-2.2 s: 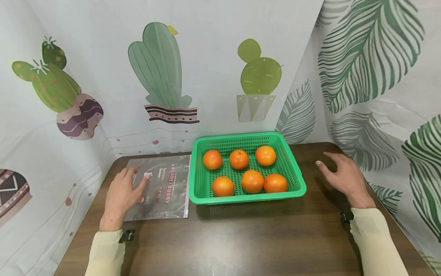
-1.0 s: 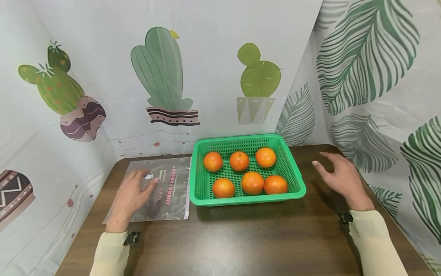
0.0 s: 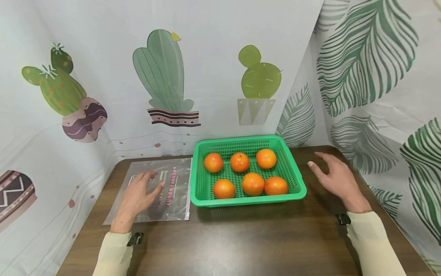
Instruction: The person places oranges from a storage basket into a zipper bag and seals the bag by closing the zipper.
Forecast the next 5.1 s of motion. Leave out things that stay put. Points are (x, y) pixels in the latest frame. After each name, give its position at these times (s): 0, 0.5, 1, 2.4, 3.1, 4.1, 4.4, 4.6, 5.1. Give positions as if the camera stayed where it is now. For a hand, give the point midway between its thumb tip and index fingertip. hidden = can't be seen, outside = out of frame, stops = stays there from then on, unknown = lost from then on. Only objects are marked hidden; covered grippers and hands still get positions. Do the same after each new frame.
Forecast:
left hand: (160, 179) (162, 179) (165, 180) (179, 184) (185, 187) (188, 189) stops
right hand: (316, 158) (313, 159) (311, 161) (303, 164) (301, 165) (297, 168) stops

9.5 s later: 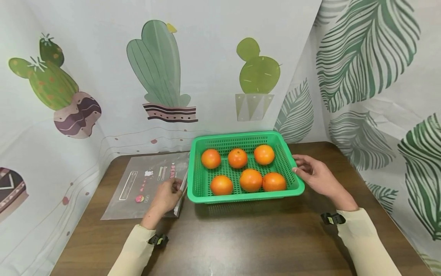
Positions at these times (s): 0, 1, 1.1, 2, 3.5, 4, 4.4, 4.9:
clear plastic zipper bag with pink print: (149, 185) (147, 183) (147, 183) (148, 183) (155, 183) stops

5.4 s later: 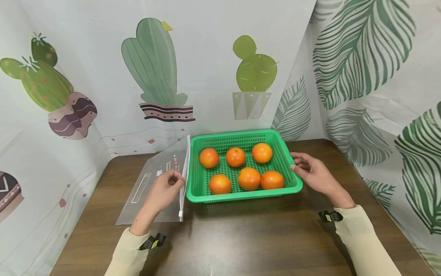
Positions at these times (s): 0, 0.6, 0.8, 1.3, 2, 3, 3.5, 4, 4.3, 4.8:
right hand: (293, 161) (293, 161) (293, 161) (293, 160) (293, 160) (290, 161) (286, 162) (277, 162) (274, 162) (271, 162)

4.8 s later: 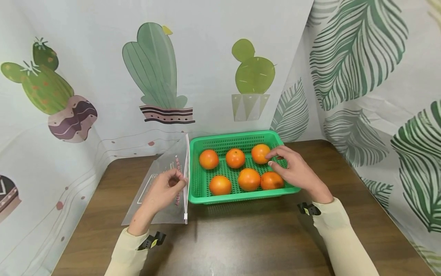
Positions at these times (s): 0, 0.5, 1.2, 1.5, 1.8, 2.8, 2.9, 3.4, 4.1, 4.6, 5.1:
right hand: (270, 162) (266, 162) (255, 164) (249, 164) (242, 165) (229, 167) (227, 166) (220, 168) (213, 168) (206, 169) (197, 170)

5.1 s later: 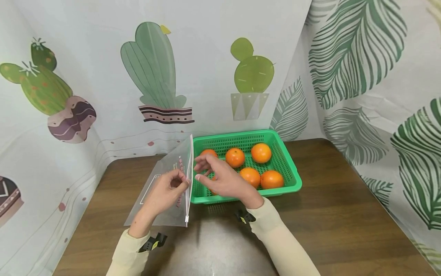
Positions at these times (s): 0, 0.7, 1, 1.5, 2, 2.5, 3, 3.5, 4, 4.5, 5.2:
clear plastic zipper bag with pink print: (164, 186) (164, 186) (164, 186) (164, 187) (164, 186) (165, 185) (166, 181) (161, 172) (160, 167) (161, 168) (161, 184)
left hand: (188, 184) (189, 184) (190, 184) (188, 186) (184, 184) (174, 181) (164, 173) (148, 170) (140, 170) (132, 170) (149, 167)
right hand: (197, 170) (191, 171) (190, 170) (191, 172) (193, 173) (195, 173) (198, 177) (203, 176) (204, 176) (206, 175) (202, 176)

